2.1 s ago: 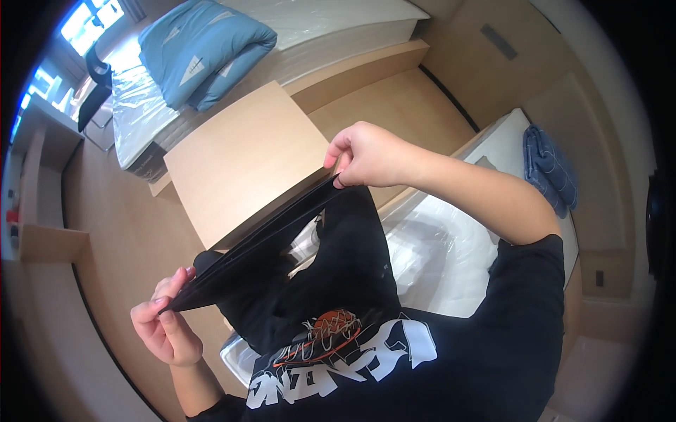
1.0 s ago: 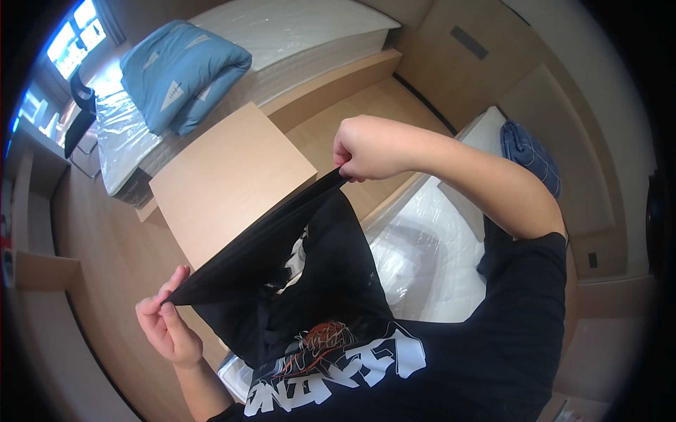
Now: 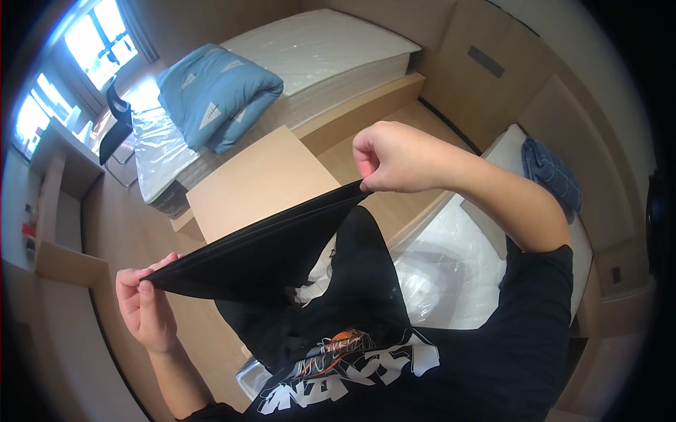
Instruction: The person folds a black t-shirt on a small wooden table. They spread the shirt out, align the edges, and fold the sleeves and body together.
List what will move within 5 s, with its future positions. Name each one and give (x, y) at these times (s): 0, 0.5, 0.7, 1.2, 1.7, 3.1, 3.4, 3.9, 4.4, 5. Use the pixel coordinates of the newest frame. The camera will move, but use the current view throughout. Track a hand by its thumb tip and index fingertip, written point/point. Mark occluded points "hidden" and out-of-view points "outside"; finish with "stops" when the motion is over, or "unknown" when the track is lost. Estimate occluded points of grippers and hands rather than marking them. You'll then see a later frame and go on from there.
black t-shirt: (269, 251) (273, 256) (276, 246) (265, 246) (254, 250) (259, 192) (263, 233) (269, 225) (267, 217) (261, 227)
left hand: (144, 285)/(147, 273) (145, 286)/(148, 273) (127, 278)/(132, 267) (114, 278)/(120, 269) (118, 290)/(116, 278) (232, 253)/(235, 249) (240, 286)/(243, 284) (228, 272)/(226, 274) (225, 261)/(225, 264) (222, 257)/(224, 261)
right hand: (373, 187)/(379, 178) (377, 184)/(377, 178) (376, 170)/(376, 161) (361, 165)/(360, 160) (354, 158)/(359, 147) (205, 155)/(203, 151) (205, 215)/(205, 216) (216, 227)/(208, 221) (235, 253)/(232, 250) (214, 241)/(214, 241)

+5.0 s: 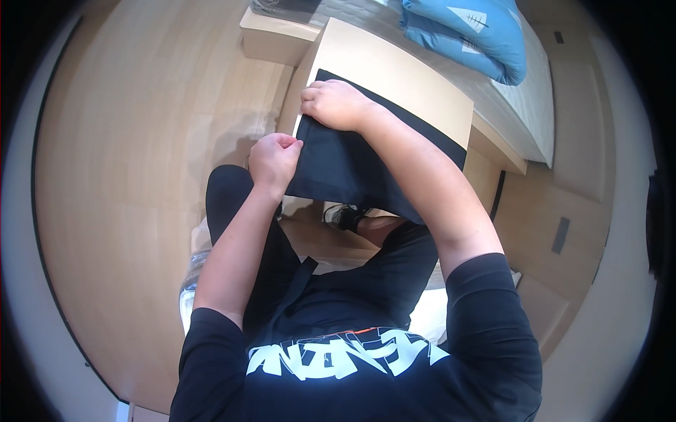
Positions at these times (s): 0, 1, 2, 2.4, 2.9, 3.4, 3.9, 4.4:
black t-shirt: (370, 158) (378, 150) (385, 156) (379, 152) (384, 153) (384, 153) (395, 149) (410, 158)
left hand: (299, 143)/(292, 145) (294, 184)/(278, 180) (284, 165)/(276, 169) (282, 158)/(277, 157) (350, 126)/(351, 95) (322, 107)/(316, 70) (377, 195)/(388, 164) (367, 200)/(378, 160)
right hand: (313, 114)/(310, 112) (325, 179)/(322, 157) (373, 211)/(397, 184) (433, 184)/(450, 175) (433, 182)/(453, 174) (420, 168)/(442, 160) (454, 201)/(454, 203) (460, 208)/(460, 205)

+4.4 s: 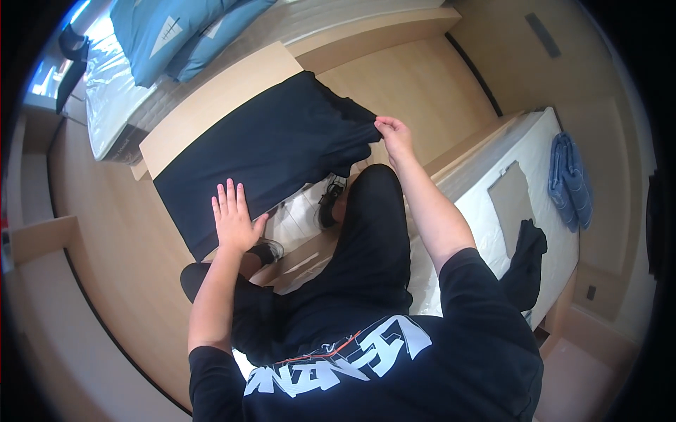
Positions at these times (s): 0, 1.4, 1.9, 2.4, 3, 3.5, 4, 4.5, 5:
black t-shirt: (269, 148) (254, 151) (253, 154) (247, 161) (247, 165) (246, 167) (235, 173) (228, 175) (244, 166)
left hand: (264, 215)/(239, 185) (266, 200)/(263, 195) (225, 246)/(216, 236) (197, 258)/(193, 254) (189, 241)/(196, 238) (190, 239)/(197, 239) (187, 250)/(190, 245) (189, 253)/(191, 253) (173, 216)/(188, 219)
right hand: (377, 122)/(376, 119) (365, 104)/(362, 92) (364, 147)/(362, 130) (381, 109)/(380, 109) (304, 177)/(296, 171) (309, 190)/(302, 186) (296, 192)/(292, 186) (275, 213)/(255, 214) (258, 193)/(239, 169)

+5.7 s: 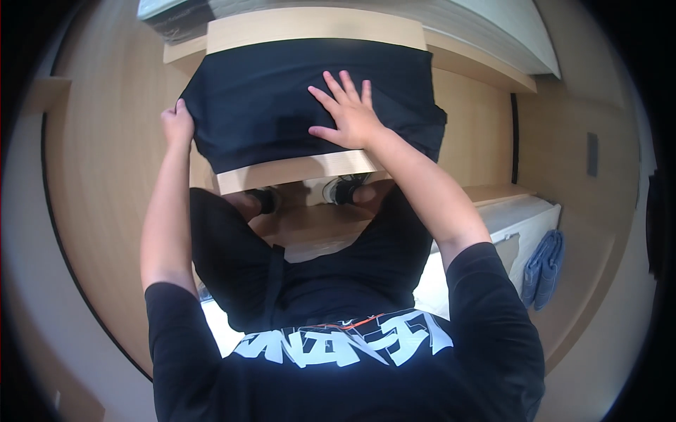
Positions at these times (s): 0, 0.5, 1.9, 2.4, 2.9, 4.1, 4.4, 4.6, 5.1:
black t-shirt: (312, 100) (334, 95) (339, 92) (343, 96) (344, 93) (344, 94) (369, 97) (377, 100) (372, 101)
left hand: (186, 101)/(182, 109) (306, 162)/(302, 126) (367, 118)/(349, 108) (367, 89)/(356, 69) (345, 83)/(332, 78) (369, 131)/(375, 95) (395, 160)/(407, 145) (393, 153)/(399, 144) (390, 168)/(399, 146)
right hand: (321, 129)/(322, 89) (427, 153)/(437, 147) (413, 92)/(424, 85) (407, 81)/(416, 76) (410, 78)/(418, 73) (428, 137)/(429, 138) (436, 140)/(440, 149) (440, 141)/(441, 147) (440, 109)/(445, 105)

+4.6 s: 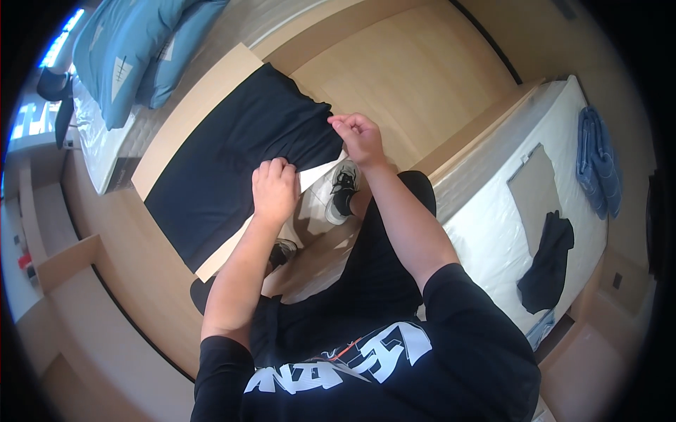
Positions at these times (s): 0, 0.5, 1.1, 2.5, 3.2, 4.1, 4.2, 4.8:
black t-shirt: (239, 154) (236, 159) (241, 157) (242, 158) (237, 162) (222, 167) (223, 166) (216, 173)
left hand: (295, 178)/(293, 167) (301, 194)/(290, 170) (230, 153)/(209, 146) (276, 195)/(244, 173) (303, 194)/(296, 176) (296, 166)/(291, 154) (293, 165)/(290, 154) (251, 143)/(248, 147)
right hand: (336, 126)/(343, 130) (311, 98)/(315, 87) (291, 95)/(298, 89) (309, 85)/(320, 85) (341, 136)/(349, 134) (326, 129)/(329, 124) (324, 128)/(329, 124) (285, 105)/(288, 105)

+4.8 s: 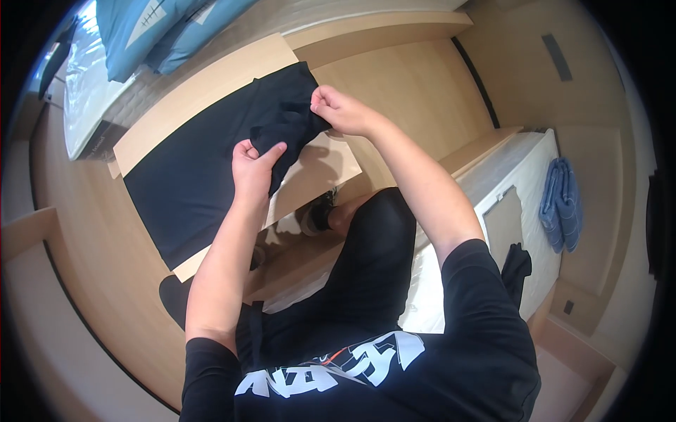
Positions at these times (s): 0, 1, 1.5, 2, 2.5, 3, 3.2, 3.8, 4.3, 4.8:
black t-shirt: (224, 160) (236, 155) (237, 159) (239, 159) (249, 160) (254, 157) (264, 155) (262, 156) (255, 157) (256, 164)
left hand: (272, 138)/(264, 141) (252, 157)/(243, 147) (308, 191)/(317, 172) (320, 212)/(326, 202) (323, 209)/(304, 201) (308, 208)/(302, 211) (301, 212)/(295, 216) (309, 210)/(308, 206) (289, 230)/(289, 218) (293, 207)/(295, 199)
right hand: (316, 109)/(318, 110) (310, 111)/(314, 105) (330, 138)/(342, 128) (311, 164)/(310, 155) (367, 160)/(370, 157) (342, 175)/(355, 178) (337, 145)/(343, 149) (349, 144)/(349, 137) (340, 172)/(347, 162) (369, 169)/(371, 159)

